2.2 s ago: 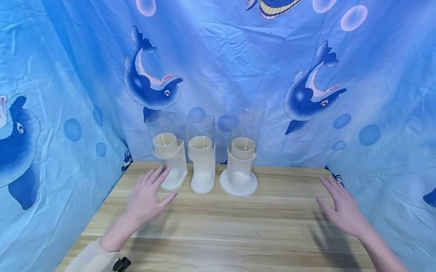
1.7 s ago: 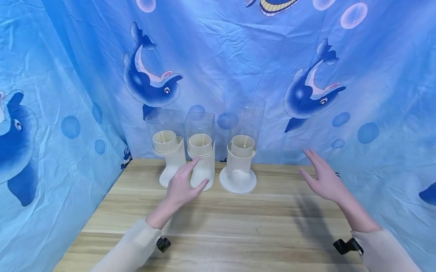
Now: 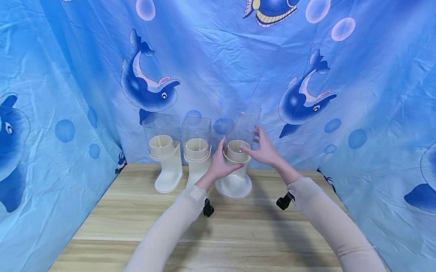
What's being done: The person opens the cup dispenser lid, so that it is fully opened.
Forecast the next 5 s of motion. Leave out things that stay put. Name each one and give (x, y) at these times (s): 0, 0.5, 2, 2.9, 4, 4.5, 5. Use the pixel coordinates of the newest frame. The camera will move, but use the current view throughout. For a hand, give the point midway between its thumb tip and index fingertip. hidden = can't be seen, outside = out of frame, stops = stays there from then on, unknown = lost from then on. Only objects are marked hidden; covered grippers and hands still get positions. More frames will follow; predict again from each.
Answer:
cream cup dispenser stand with round base: (236, 169) (236, 171) (242, 209) (240, 215) stops
clear cylindrical dispenser lid: (243, 132) (244, 133) (255, 157) (251, 167) stops
left hand: (230, 151) (230, 150) (231, 183) (227, 192) (231, 192) (227, 190) (227, 190)
right hand: (245, 135) (244, 136) (259, 171) (254, 182) stops

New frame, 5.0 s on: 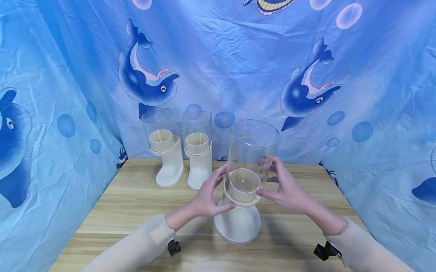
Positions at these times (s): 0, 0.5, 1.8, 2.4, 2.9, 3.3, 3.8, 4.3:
right hand: (256, 174) (256, 175) (261, 177) (261, 173) (260, 171) (263, 172) (262, 167) (272, 141)

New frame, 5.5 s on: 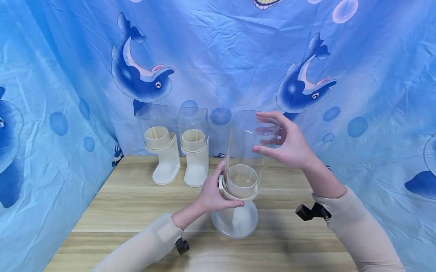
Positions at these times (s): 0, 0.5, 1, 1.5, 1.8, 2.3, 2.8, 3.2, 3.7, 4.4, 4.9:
clear cylindrical dispenser lid: (249, 150) (265, 142) (292, 123) (287, 130) (281, 142) (276, 156) (273, 158) (271, 159) stops
right hand: (252, 130) (273, 115) (304, 95) (294, 106) (287, 117) (278, 135) (274, 141) (273, 144) (272, 143) (267, 141) (267, 142)

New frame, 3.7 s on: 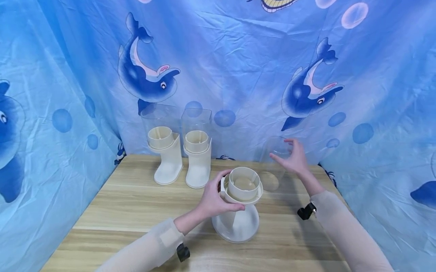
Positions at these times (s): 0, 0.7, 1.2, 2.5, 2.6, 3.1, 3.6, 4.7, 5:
cream cup dispenser stand with round base: (239, 205) (239, 205) (238, 206) (238, 204) (238, 204) (237, 205) (237, 204) (239, 181) (240, 167)
left hand: (236, 191) (234, 187) (232, 188) (238, 186) (237, 186) (236, 185) (236, 183) (244, 155) (243, 141)

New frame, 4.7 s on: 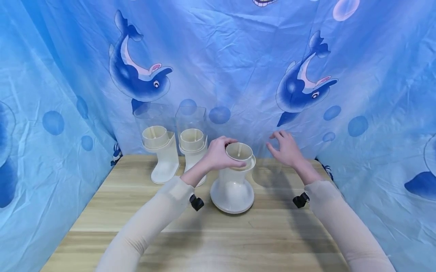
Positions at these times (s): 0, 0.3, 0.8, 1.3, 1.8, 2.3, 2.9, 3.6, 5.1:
cream cup dispenser stand with round base: (234, 178) (236, 163) (236, 159) (234, 158) (232, 161) stops
left hand: (238, 152) (238, 138) (235, 135) (234, 136) (238, 130) (225, 100) (178, 96) (180, 119) (182, 127)
right hand: (266, 141) (266, 142) (266, 142) (266, 142) (265, 141) (265, 141) (266, 142) (266, 142) (218, 113)

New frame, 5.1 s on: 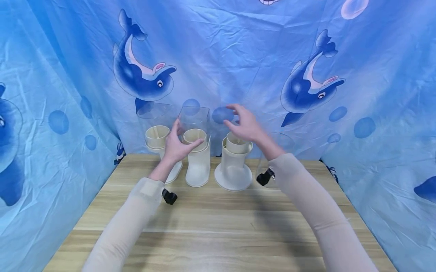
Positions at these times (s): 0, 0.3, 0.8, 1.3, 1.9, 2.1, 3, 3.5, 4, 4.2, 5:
cream cup dispenser with clear squarish lid: (197, 147) (197, 147) (197, 147) (196, 148) (206, 162) (216, 168) (240, 192) (240, 195) stops
left hand: (185, 127) (183, 127) (185, 127) (184, 127) (193, 136) (200, 145) (227, 171) (228, 177) (221, 168) (223, 168) (223, 171)
right hand: (221, 114) (202, 115) (196, 120) (196, 121) (207, 130) (219, 138) (249, 166) (250, 172) (253, 172) stops

